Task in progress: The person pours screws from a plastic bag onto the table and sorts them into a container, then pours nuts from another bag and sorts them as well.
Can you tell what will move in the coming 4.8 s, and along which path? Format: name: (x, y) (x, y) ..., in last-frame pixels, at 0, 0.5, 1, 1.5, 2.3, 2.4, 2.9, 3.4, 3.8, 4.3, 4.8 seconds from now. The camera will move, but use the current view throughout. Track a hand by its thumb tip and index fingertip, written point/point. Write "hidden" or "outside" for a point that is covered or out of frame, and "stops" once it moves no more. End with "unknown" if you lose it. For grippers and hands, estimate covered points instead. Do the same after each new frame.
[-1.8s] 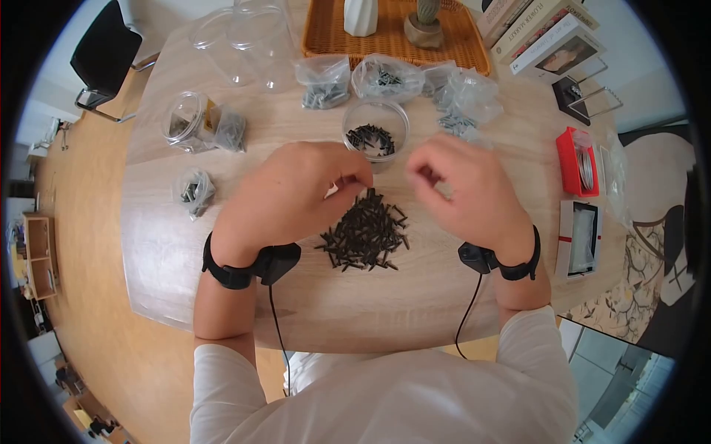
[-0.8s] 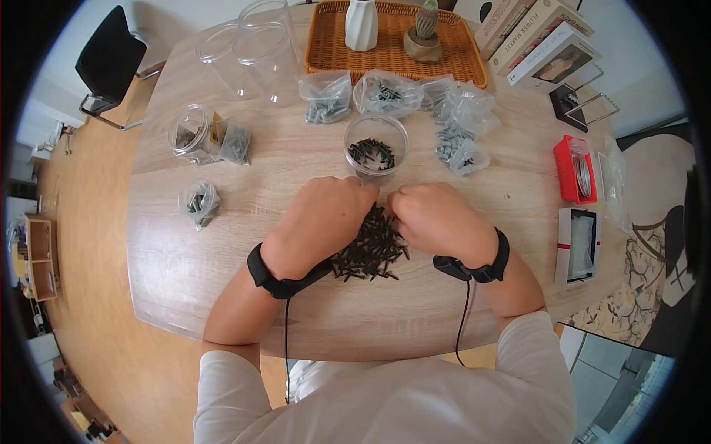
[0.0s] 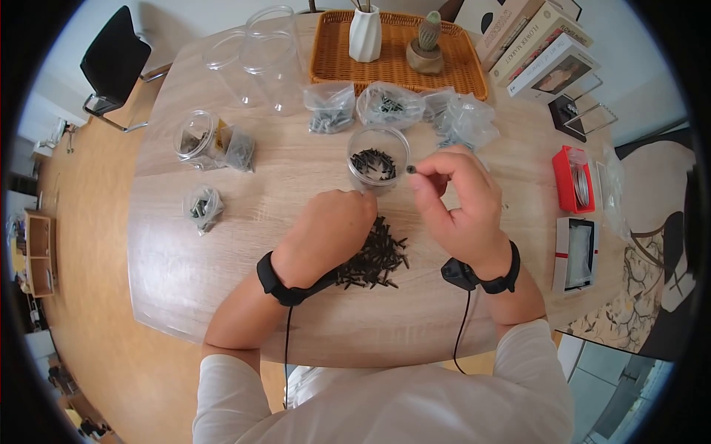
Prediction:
left hand: (361, 215)/(353, 216) (360, 217)/(354, 216) (358, 221)/(350, 213) (362, 224)/(353, 215) (360, 215)/(338, 210) stops
right hand: (410, 180)/(417, 171) (413, 172)/(413, 158) (388, 217)/(391, 209) (384, 228)/(391, 220) (410, 170)/(414, 156) (411, 172)/(415, 158) (415, 246)/(420, 238) (407, 263)/(418, 253) (406, 261)/(416, 252) (410, 255)/(416, 252) (409, 254)/(415, 250)

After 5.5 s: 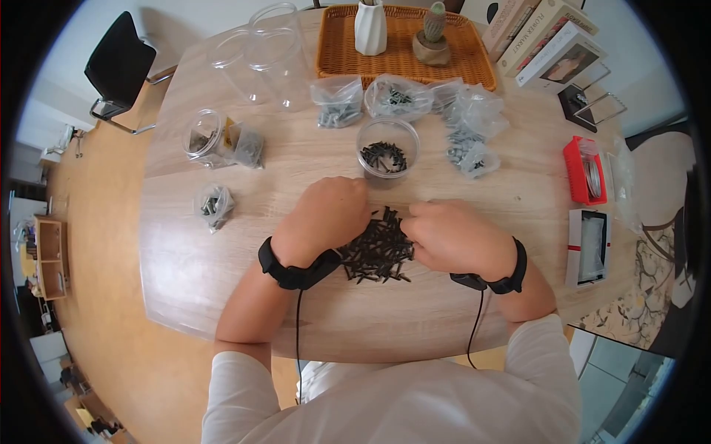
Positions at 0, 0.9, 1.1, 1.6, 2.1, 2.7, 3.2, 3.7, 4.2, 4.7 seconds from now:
left hand: (363, 206)/(350, 204) (365, 207)/(352, 202) (358, 199)/(344, 194) (373, 146)/(365, 136) (369, 213)/(356, 211) (372, 214)/(357, 208) (364, 193)/(352, 190) (377, 156)/(363, 152) (359, 220)/(354, 216) (375, 219)/(360, 214)
right hand: (421, 243)/(423, 239) (419, 243)/(421, 238) (420, 244)/(422, 238) (421, 242)/(424, 236) (421, 195)/(427, 184) (419, 222)/(418, 215) (418, 237)/(414, 229) (414, 239)/(414, 232) (409, 233)/(408, 226) (411, 188)/(413, 177)

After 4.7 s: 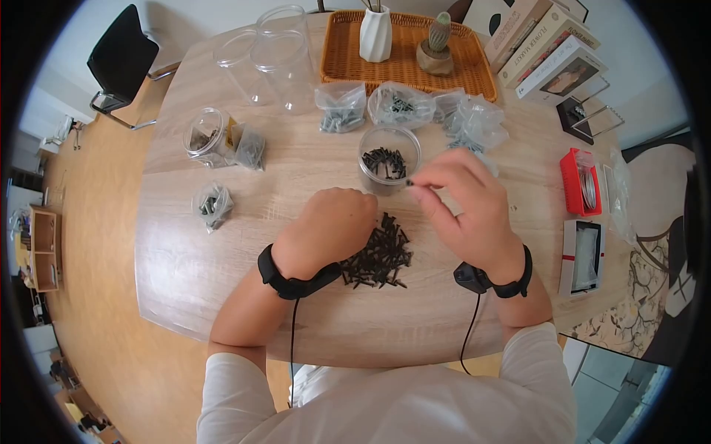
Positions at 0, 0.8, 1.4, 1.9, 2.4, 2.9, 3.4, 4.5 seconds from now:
left hand: (373, 224)/(359, 219) (369, 222)/(359, 217) (361, 219)/(354, 214) (386, 170)/(377, 160) (374, 181)/(374, 169) (378, 226)/(377, 217) (381, 223)/(380, 214) (376, 225)/(374, 215)
right hand: (412, 195)/(416, 185) (412, 240)/(417, 229) (410, 246)/(408, 233) (414, 240)/(406, 229) (409, 246)/(406, 232) (412, 241)/(407, 235) (415, 242)/(410, 238) (425, 251)/(423, 242)

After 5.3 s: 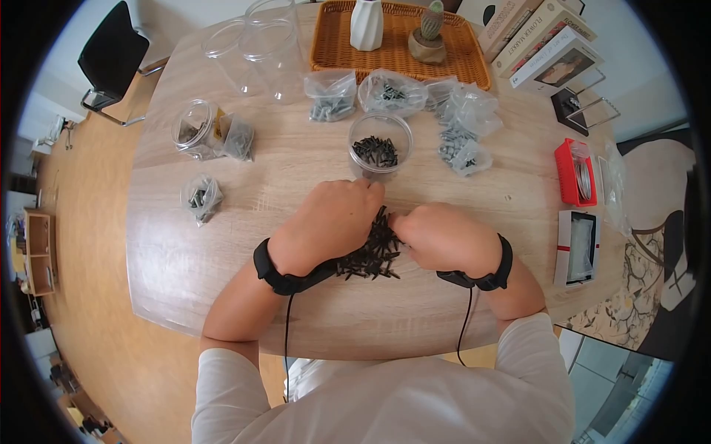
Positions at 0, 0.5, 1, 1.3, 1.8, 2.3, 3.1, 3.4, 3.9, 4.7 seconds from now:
left hand: (366, 214)/(365, 204) (366, 214)/(365, 203) (354, 209)/(354, 202) (335, 212)/(332, 210) (346, 217)/(348, 212) (348, 218)/(354, 212) (349, 221)/(350, 214) (349, 220)/(350, 212) (350, 210)/(348, 205) (362, 172)/(346, 162)
right hand: (417, 246)/(408, 234) (406, 202)/(404, 187) (409, 201)/(407, 189) (415, 232)/(408, 228) (415, 230)/(409, 228) (410, 231)/(405, 226) (409, 174)/(410, 150) (411, 174)/(412, 150) (409, 178)/(405, 158) (416, 178)/(418, 167)

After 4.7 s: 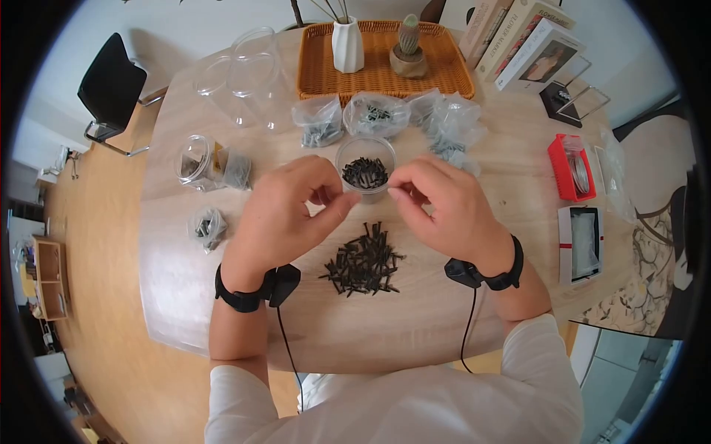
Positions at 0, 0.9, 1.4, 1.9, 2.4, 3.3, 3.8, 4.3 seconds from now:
black screw: hidden hidden hidden (388, 229) (400, 168) hidden hidden hidden
left hand: (346, 196)/(331, 188) (342, 252)/(335, 234) (358, 269)/(357, 255) (359, 273)/(361, 265) (362, 269)/(358, 265) (345, 240)/(352, 234) (336, 167)/(331, 154) (328, 233)/(330, 211)
right hand: (399, 197)/(399, 185) (401, 276)/(403, 276) (400, 273)/(408, 269) (399, 239)/(406, 231) (398, 181)/(404, 168) (397, 235)/(399, 228) (402, 242)/(405, 236) (401, 247)/(403, 240)

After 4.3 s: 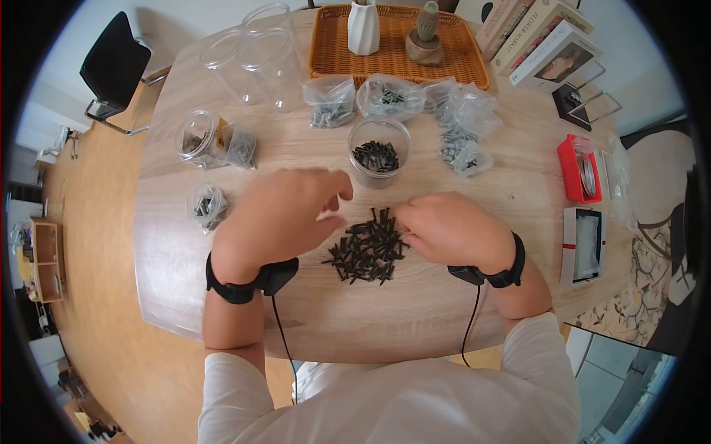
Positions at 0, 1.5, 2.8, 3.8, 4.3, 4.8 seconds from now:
left hand: (336, 216)/(340, 193) (336, 214)/(336, 209) (357, 207)/(348, 200) (336, 211)/(335, 211) (338, 219)/(338, 216) (337, 220)/(342, 216)
right hand: (409, 235)/(412, 228) (365, 263)/(363, 252) (392, 229)/(395, 219) (397, 287)/(399, 282) (401, 266)/(404, 261) (414, 234)/(418, 229)

